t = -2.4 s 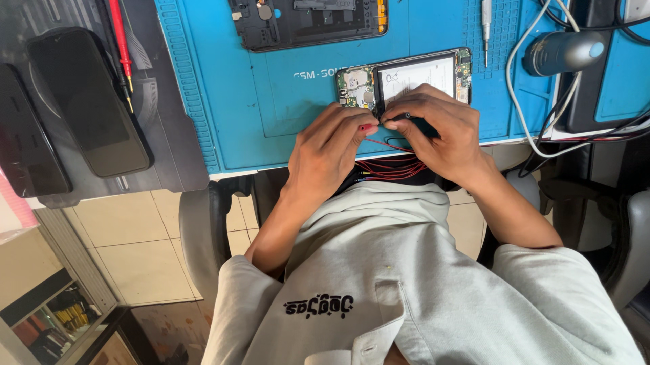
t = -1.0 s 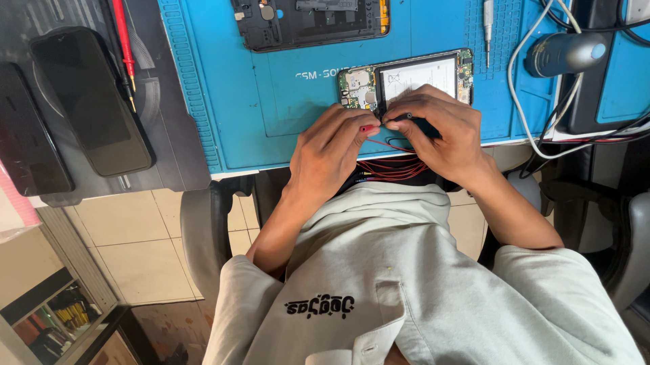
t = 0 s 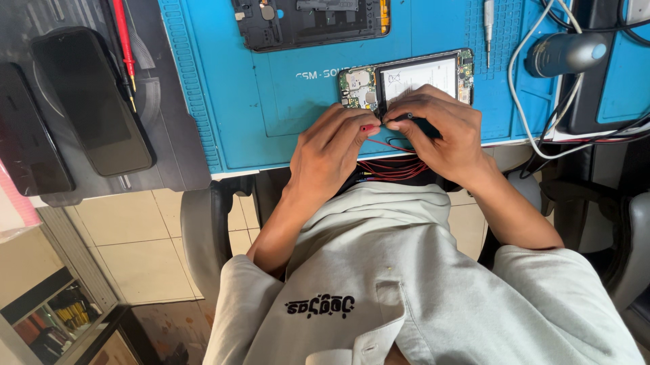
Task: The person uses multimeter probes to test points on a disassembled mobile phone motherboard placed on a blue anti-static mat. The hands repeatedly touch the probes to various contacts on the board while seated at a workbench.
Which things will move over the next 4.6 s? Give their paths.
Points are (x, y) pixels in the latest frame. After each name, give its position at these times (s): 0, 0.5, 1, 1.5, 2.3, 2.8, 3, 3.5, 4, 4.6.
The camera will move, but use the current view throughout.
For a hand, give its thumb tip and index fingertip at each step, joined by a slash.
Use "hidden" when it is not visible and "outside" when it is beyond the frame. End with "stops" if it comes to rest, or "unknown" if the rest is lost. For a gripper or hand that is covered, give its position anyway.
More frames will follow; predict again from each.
red test probe: (367, 128) (367, 128) (368, 128) (366, 126) (367, 128) (367, 127) (367, 128) (367, 127) (368, 128) (383, 124)
left hand: (375, 130)/(370, 123) (373, 130)/(369, 123) (374, 130)/(370, 123) (376, 129)/(369, 123) (375, 130)/(370, 123) (375, 129)/(370, 122) (375, 130)/(370, 123) (375, 130)/(371, 123) (374, 131)/(371, 122) (395, 129)/(388, 116)

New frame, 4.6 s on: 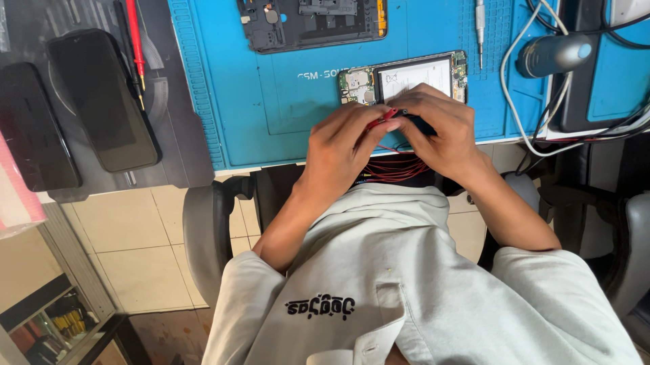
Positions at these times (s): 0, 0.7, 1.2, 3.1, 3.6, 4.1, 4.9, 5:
red test probe: (382, 119) (389, 117) (388, 122) (371, 162) (370, 149) (360, 141) (358, 134) (357, 137)
black test probe: (416, 121) (418, 119) hidden hidden hidden (410, 139) (417, 137) (417, 137)
left hand: (394, 123)/(386, 110) (398, 124)/(391, 109) (396, 128)/(390, 115) (387, 166)/(380, 154) (390, 153)/(383, 139) (383, 144)/(379, 131) (372, 140)/(372, 129) (373, 139)/(369, 129)
right hand: (391, 118)/(395, 105) (393, 118)/(394, 91) (398, 133)/(402, 88) unknown

